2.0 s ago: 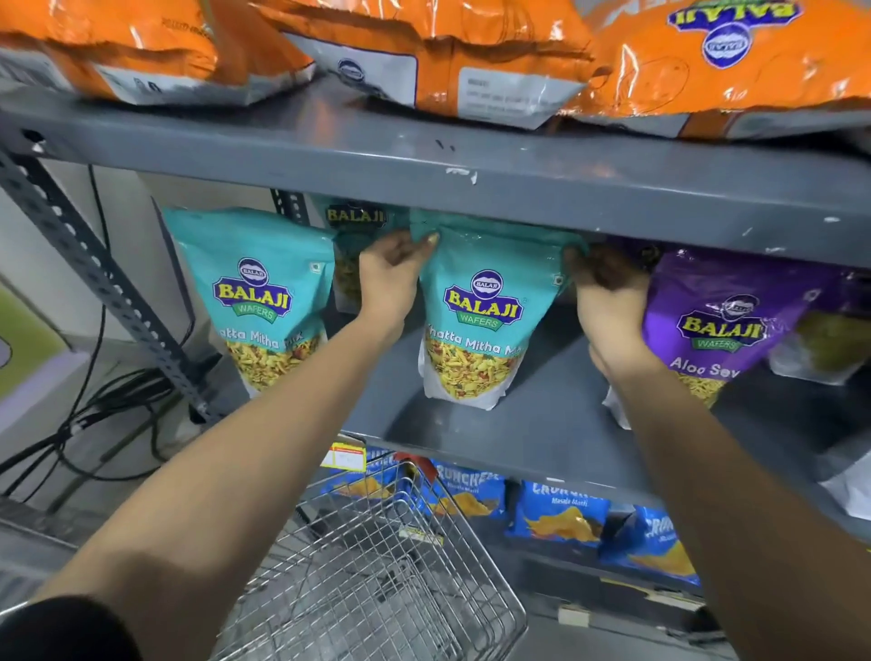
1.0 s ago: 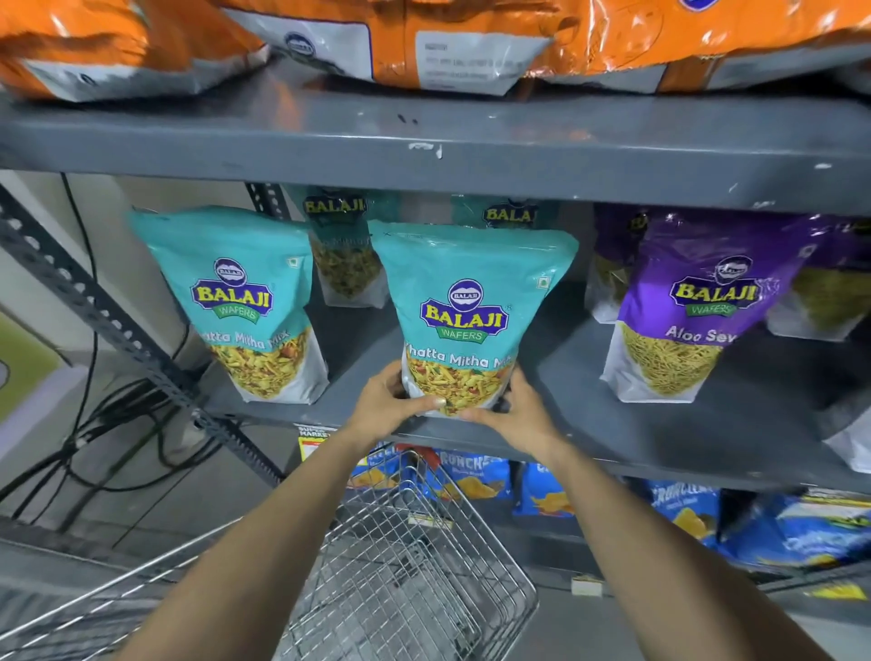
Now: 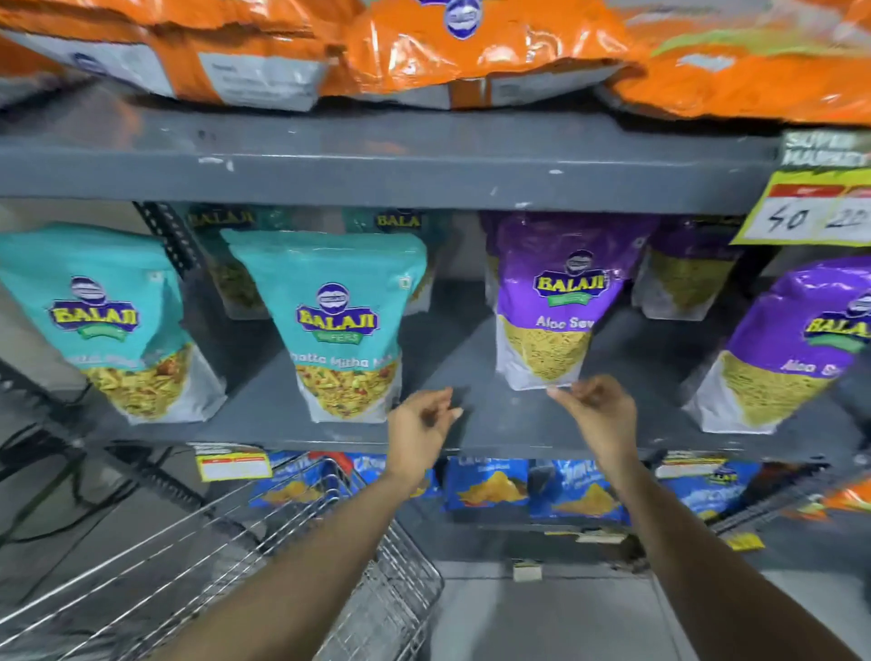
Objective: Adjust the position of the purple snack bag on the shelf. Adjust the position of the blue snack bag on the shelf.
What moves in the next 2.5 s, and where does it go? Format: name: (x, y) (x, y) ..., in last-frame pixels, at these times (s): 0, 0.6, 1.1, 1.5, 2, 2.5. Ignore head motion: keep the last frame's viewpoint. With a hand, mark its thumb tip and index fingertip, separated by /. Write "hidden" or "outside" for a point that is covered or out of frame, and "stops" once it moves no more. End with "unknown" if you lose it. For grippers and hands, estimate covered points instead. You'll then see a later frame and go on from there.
purple Balaji Aloo Sev bag: (562, 298) (565, 303) (571, 326) stops
left hand: (456, 416)/(453, 397) (544, 388)/(519, 366) (540, 418)/(517, 388) (542, 421)/(515, 386) (348, 442)/(338, 434) (337, 415)/(319, 383)
right hand: (548, 394)/(576, 396) (555, 394)/(581, 355) (560, 423)/(588, 385) (560, 426)/(588, 383) (467, 444)/(483, 437) (362, 419)/(387, 379)

